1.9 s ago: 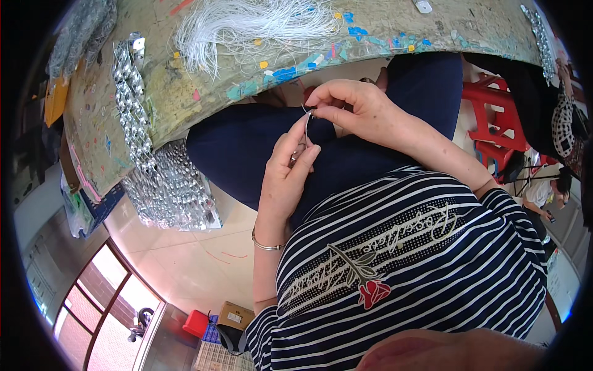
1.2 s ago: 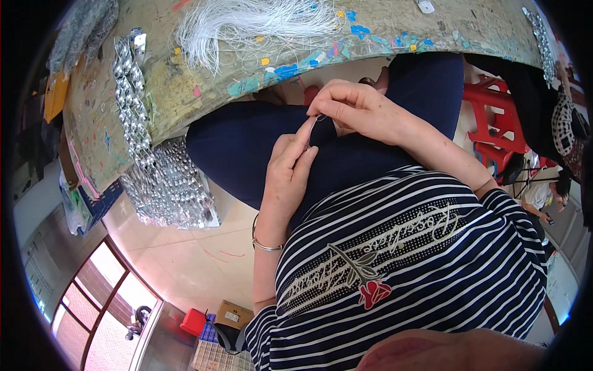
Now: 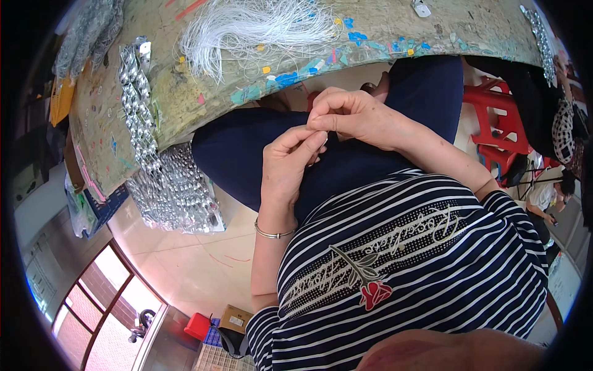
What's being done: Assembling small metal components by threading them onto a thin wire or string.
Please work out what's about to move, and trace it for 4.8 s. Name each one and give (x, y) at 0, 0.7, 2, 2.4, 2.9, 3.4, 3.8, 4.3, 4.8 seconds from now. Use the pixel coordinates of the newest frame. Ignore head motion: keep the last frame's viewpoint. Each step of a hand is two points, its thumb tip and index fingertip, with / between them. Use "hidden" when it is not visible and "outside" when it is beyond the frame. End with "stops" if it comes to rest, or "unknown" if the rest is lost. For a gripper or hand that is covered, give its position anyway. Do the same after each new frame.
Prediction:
twisted silver metal strip: (312, 160) (297, 174) (256, 217) (256, 216) (257, 215) (262, 207) stops
thin white string: hidden (332, 126) (329, 112) (331, 119) (330, 130) (325, 127) (321, 124) (318, 122) (315, 121)
left hand: (322, 136)/(323, 130) (300, 154)/(302, 149) (320, 140)/(324, 134) (323, 141)/(327, 136) (323, 139)/(326, 134) (321, 143)/(322, 142) (323, 141)/(326, 134) (319, 131)/(323, 121) (309, 133)/(314, 127)
right hand: (316, 122)/(311, 125) (371, 87)/(367, 89) (336, 86)/(331, 88) (334, 81)/(327, 80) (326, 109)/(319, 118) (322, 139)/(321, 131) (324, 113)/(323, 114) (319, 115)/(316, 117) (327, 107)/(319, 113)

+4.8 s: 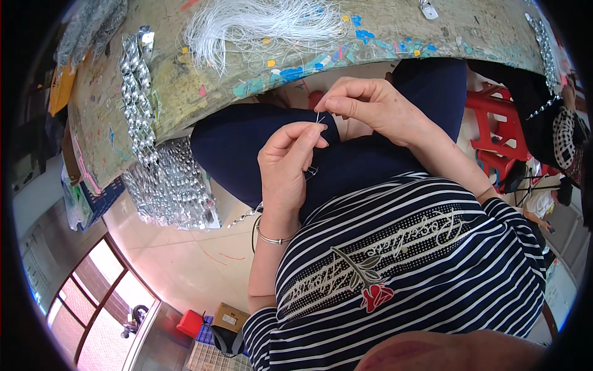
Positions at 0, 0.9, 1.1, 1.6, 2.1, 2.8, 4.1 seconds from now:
right hand: (331, 104)/(323, 110) (328, 114)/(325, 120) (327, 112)/(324, 119) (329, 128)/(315, 119) (330, 119)/(330, 117) (343, 102)/(337, 110) (321, 120)/(317, 121)

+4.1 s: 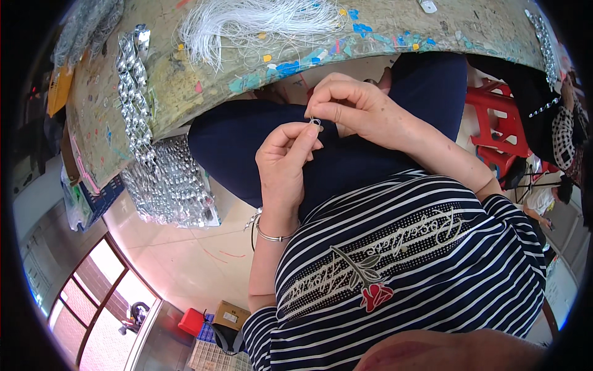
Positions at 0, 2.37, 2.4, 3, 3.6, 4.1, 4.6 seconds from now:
twisted silver metal strip: (257, 214) (257, 218) (257, 218) hidden hidden hidden (255, 230)
thin white string: (314, 122) hidden hidden hidden hidden hidden (376, 106)
left hand: (313, 130)/(317, 129) (315, 132)/(316, 125) (315, 132)/(316, 125) (307, 131)/(308, 129) (305, 129)/(306, 134) (312, 135)/(312, 133) (330, 157)/(335, 152)
right hand: (318, 115)/(315, 117) (325, 119)/(322, 121) (325, 120)/(322, 122) (319, 127)/(314, 122) (309, 124)/(309, 124) (330, 117)/(327, 121) (416, 45)/(413, 57)

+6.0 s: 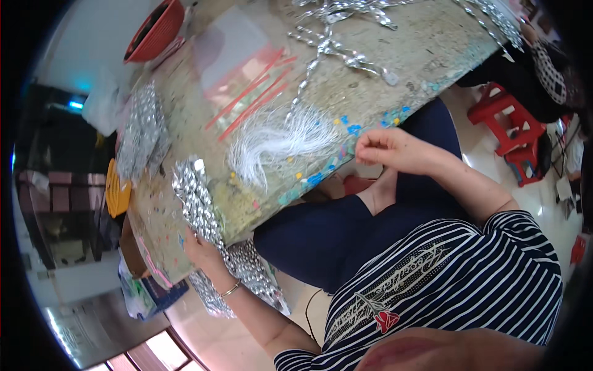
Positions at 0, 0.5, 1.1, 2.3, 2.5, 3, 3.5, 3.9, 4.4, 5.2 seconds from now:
twisted silver metal strip: (308, 74) (308, 74) (296, 63) (344, 227) (347, 234) (335, 220) (326, 227) (321, 231) (335, 224) (330, 226)
thin white string: hidden hidden hidden hidden hidden hidden hidden (320, 143) (344, 224) (343, 219)
left hand: (198, 235)/(188, 226) (214, 238)/(199, 234) (280, 237)/(276, 228) (346, 234)/(341, 223) (350, 239)/(346, 226) (338, 233)/(338, 223) (329, 235)/(334, 229) (331, 233)/(332, 232) (344, 230)/(340, 218) (341, 229)/(343, 230)
right hand: (362, 151)/(360, 154) (334, 67)/(321, 58) (328, 52)/(324, 50) (360, 219)/(359, 207) (364, 227)/(365, 215) (306, 184)/(302, 179) (302, 176)/(303, 171) (333, 137)/(336, 142) (348, 224)/(352, 223) (358, 217)/(345, 203)

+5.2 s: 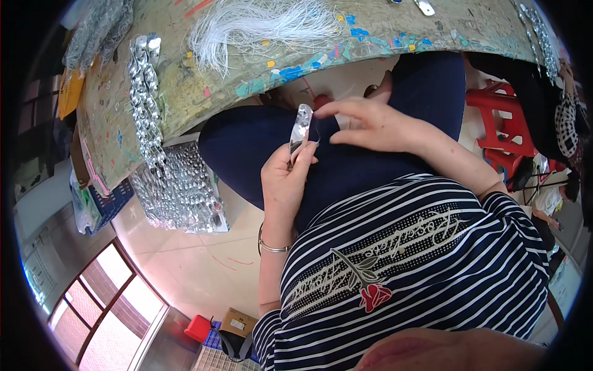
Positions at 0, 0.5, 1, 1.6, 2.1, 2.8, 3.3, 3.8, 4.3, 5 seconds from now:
twisted silver metal strip: (297, 141) (291, 132) (298, 133) (310, 138) (317, 138) (321, 140) (323, 157) (287, 182) (258, 226) (262, 217)
thin white string: (317, 135) (314, 125) (316, 112) (312, 116) (322, 123) (327, 124) (325, 133) (323, 141) (323, 127) (332, 121)
left hand: (311, 148)/(312, 149) (295, 143)/(304, 138) (309, 148)/(304, 127) (319, 153)/(311, 123) (322, 158)/(318, 120) (319, 161)/(320, 130) (328, 141)/(331, 135) (295, 161)/(296, 155) (312, 138)/(313, 129) (321, 144)/(325, 140)
right hand: (337, 138)/(325, 117) (334, 126)/(330, 128) (333, 117)/(334, 121) (329, 118)/(330, 122) (330, 127)/(329, 124) (330, 118)/(328, 119) (323, 125)/(322, 129) (358, 126)/(357, 124) (340, 117)/(339, 114) (344, 99)/(344, 98)

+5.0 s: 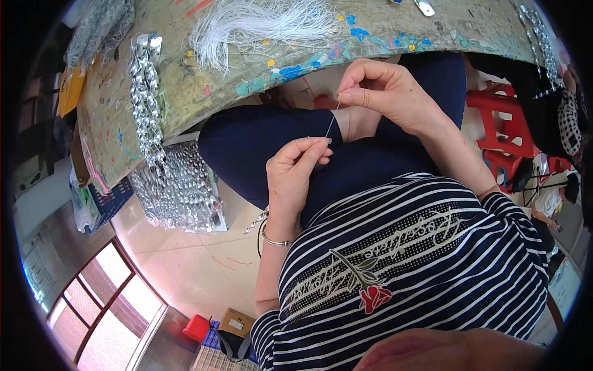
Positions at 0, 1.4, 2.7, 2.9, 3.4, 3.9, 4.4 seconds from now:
thin white string: (332, 121) (313, 118) (330, 115) (325, 126) (325, 123) (325, 120) hidden
left hand: (321, 144)/(324, 139) (306, 141)/(307, 137) (326, 147)/(327, 142) (324, 146)/(325, 141) (322, 147)/(324, 145) (322, 146)/(325, 138) (318, 125)/(321, 117)
right hand: (344, 99)/(343, 97) (352, 111)/(343, 115) (334, 83)/(325, 87) (329, 107)/(323, 110) (322, 143)/(319, 137) (328, 101)/(324, 103) (323, 112)/(318, 114)

